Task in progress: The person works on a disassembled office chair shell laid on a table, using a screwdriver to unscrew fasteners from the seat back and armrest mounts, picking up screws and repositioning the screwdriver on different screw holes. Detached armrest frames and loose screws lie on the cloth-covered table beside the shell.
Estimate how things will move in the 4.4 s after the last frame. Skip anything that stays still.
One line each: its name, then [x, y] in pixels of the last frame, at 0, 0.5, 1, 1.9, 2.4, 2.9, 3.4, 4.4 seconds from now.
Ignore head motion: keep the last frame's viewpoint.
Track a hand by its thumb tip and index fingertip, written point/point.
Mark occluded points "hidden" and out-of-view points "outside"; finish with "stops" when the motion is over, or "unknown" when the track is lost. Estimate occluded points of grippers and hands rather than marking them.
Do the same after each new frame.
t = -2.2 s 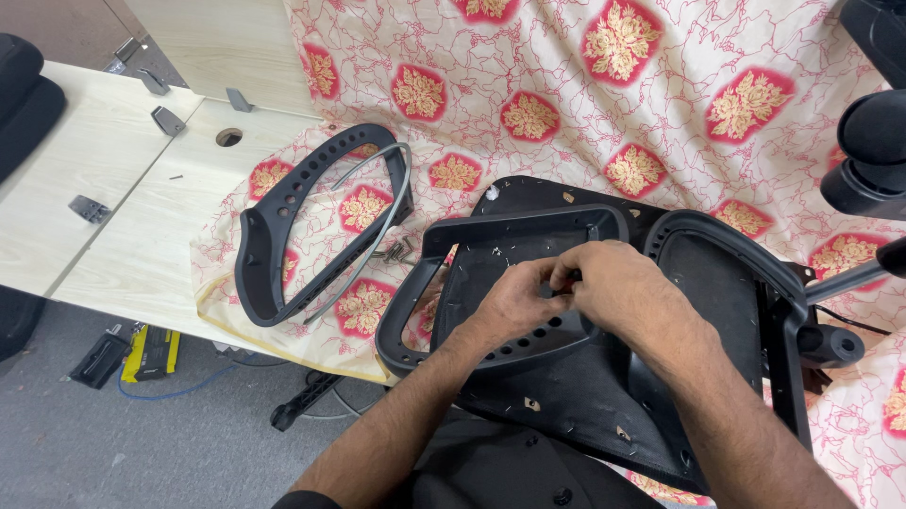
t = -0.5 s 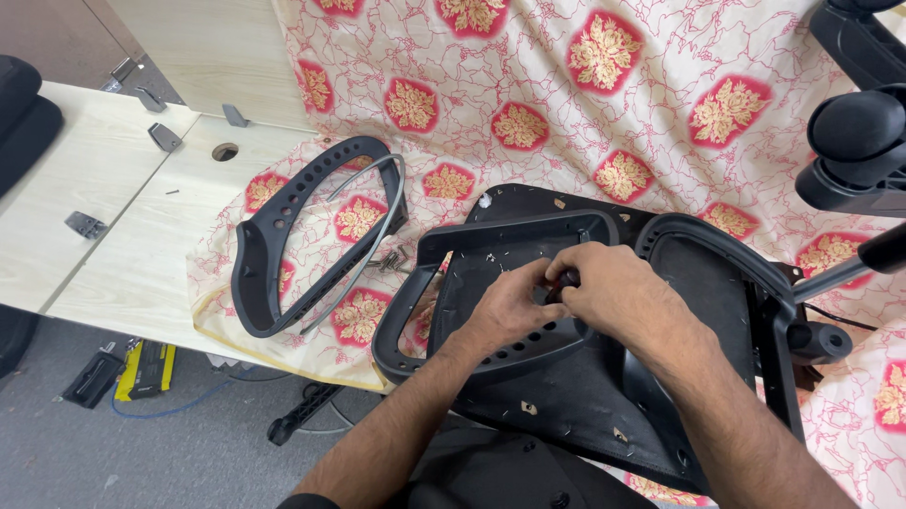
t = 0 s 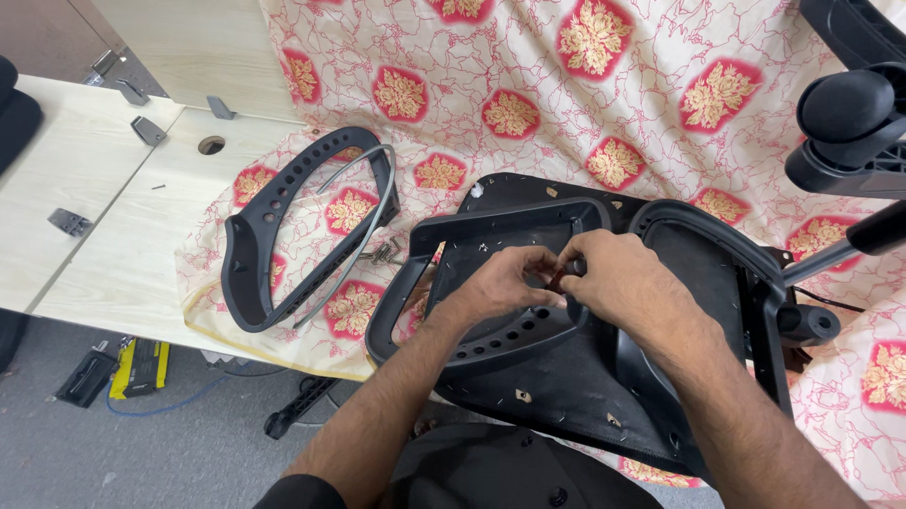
red and black screwdriver: [563, 273] [563, 274] [558, 260] [528, 247] [530, 243] [534, 247] [534, 248] [542, 244]
left hand: [562, 307]/[562, 274] [569, 303]/[562, 281] [569, 296]/[576, 265] [557, 266]/[537, 256] [546, 256]/[535, 230] [549, 259]/[553, 229] [546, 263]/[549, 239] [540, 255]/[548, 230]
right hand: [567, 284]/[565, 268] [567, 288]/[551, 267] [564, 271]/[546, 248] [529, 289]/[541, 292] [523, 295]/[540, 282] [528, 294]/[534, 285] [527, 296]/[538, 289] [534, 288]/[542, 286]

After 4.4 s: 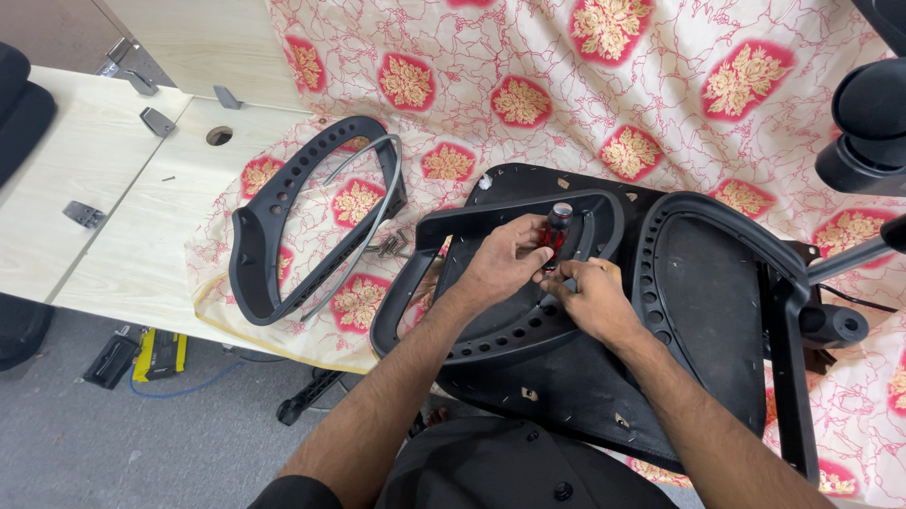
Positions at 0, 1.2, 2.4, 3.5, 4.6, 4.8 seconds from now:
red and black screwdriver: [553, 240] [568, 239] [567, 231] [585, 240] [593, 227] [610, 221]
left hand: [551, 252]/[560, 226] [533, 317]/[526, 316] [534, 317]/[532, 321] [532, 307]/[530, 312] [499, 259]/[495, 259] [499, 258]/[497, 257]
right hand: [545, 286]/[553, 284] [550, 267]/[546, 261] [547, 276]/[551, 271] [567, 281]/[570, 277] [570, 269]/[573, 268] [586, 262]/[585, 257]

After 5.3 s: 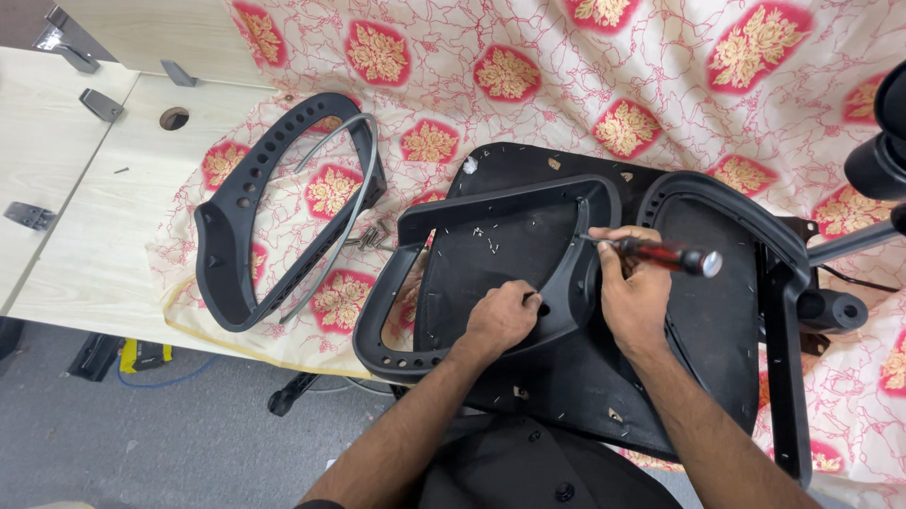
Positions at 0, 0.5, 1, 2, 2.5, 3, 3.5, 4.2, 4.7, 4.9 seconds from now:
red and black screwdriver: [651, 253] [614, 307] [587, 316] [598, 251] [592, 248] [603, 239] [592, 233] [581, 223] stops
black perforated armrest frame: [484, 276] [485, 280] [463, 269] [459, 267] [459, 267] [458, 266] [456, 265] [458, 262] [466, 266] [466, 266]
left hand: [535, 291]/[533, 294] [530, 302]/[521, 303] [488, 306]/[485, 300] [533, 287]/[540, 280] [547, 286]/[552, 277] [550, 285]/[551, 279] [549, 287]/[547, 279] [548, 277]/[551, 271] [576, 239]/[584, 225] [583, 231]/[579, 214]
right hand: [603, 244]/[613, 235] [581, 281]/[580, 279] [550, 299]/[551, 295] [563, 273]/[575, 272] [562, 269]/[559, 264] [573, 233]/[623, 176] [570, 236]/[605, 189] [566, 214]/[581, 179] [581, 226]/[581, 182] [574, 221]/[591, 182]

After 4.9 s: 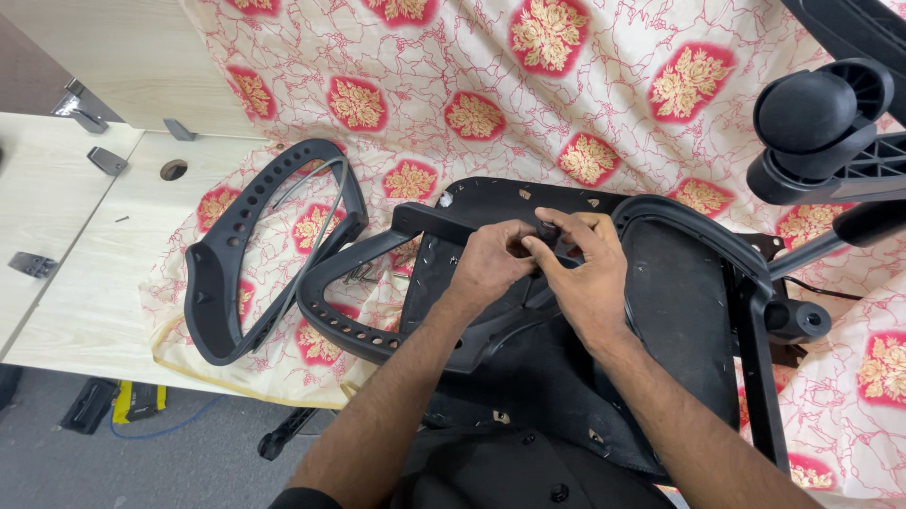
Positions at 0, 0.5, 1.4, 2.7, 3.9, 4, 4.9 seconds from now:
left hand: [544, 256]/[541, 240] [550, 258]/[552, 221] [556, 269]/[539, 242] [549, 268]/[549, 228] [552, 264]/[541, 237] [551, 267]/[549, 233] [545, 255]/[540, 225]
right hand: [528, 245]/[541, 209] [545, 246]/[548, 207] [543, 250]/[554, 220] [548, 258]/[552, 218] [539, 249]/[546, 219] [546, 251]/[548, 219] [535, 247]/[541, 221]

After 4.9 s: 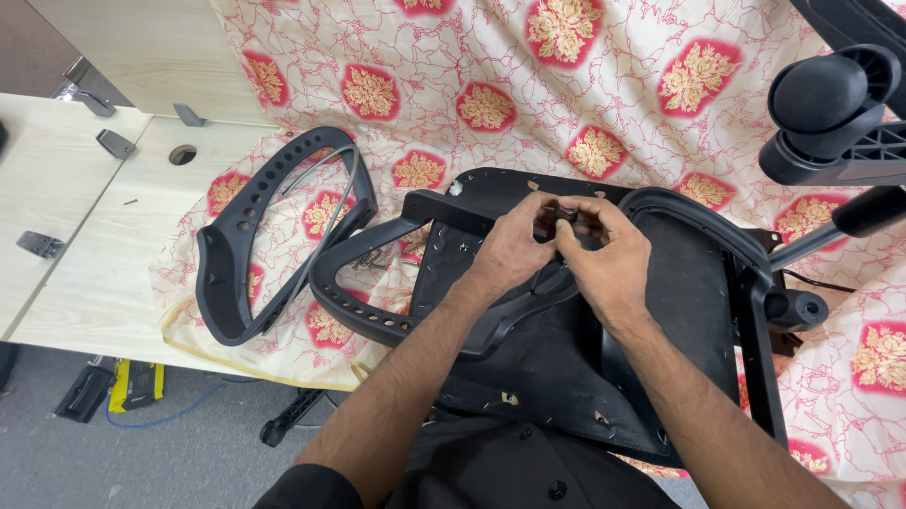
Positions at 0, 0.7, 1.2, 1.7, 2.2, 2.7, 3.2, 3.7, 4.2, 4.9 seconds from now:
left hand: [566, 235]/[560, 207] [562, 243]/[561, 211] [574, 247]/[567, 209] [567, 246]/[563, 206] [568, 246]/[565, 215] [555, 245]/[552, 223] [558, 242]/[551, 219] [556, 234]/[552, 217] [558, 234]/[554, 214] [557, 235]/[550, 204]
right hand: [559, 224]/[565, 200] [556, 234]/[574, 210] [582, 231]/[580, 199] [580, 229]/[573, 192] [576, 236]/[580, 192] [554, 229]/[562, 190] [545, 228]/[557, 186] [544, 225]/[553, 186] [546, 224]/[561, 184] [547, 225]/[561, 181]

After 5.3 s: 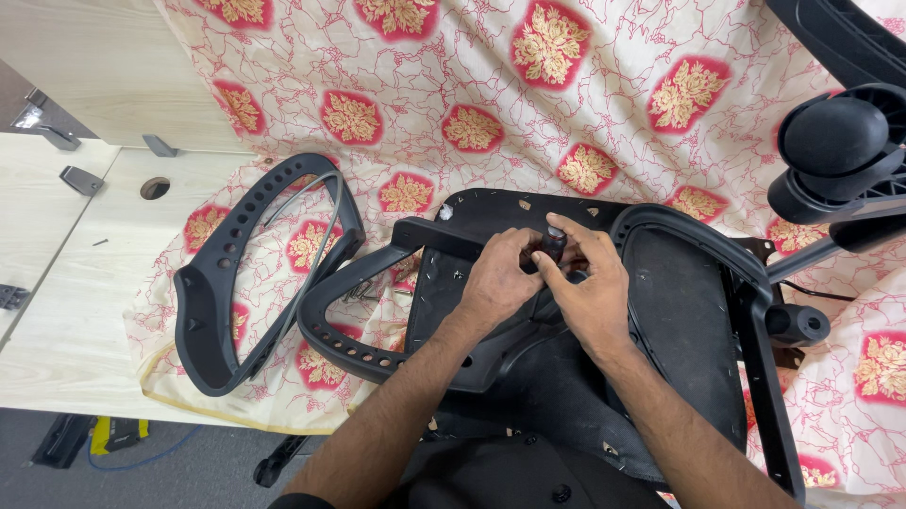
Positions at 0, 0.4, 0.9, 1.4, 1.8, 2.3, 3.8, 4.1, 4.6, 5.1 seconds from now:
left hand: [549, 271]/[543, 244] [553, 273]/[546, 247] [552, 270]/[542, 246] [554, 266]/[542, 244] [550, 265]/[539, 244] [550, 267]/[541, 244] [565, 274]/[537, 243] [565, 275]/[561, 244] [567, 274]/[556, 249] [569, 271]/[563, 244]
right hand: [540, 260]/[550, 219] [540, 259]/[554, 218] [541, 259]/[552, 220] [540, 257]/[546, 219] [540, 258]/[549, 219] [540, 259]/[550, 217] [532, 298]/[550, 300] [534, 306]/[542, 310] [537, 303]/[543, 302] [537, 306]/[549, 300]

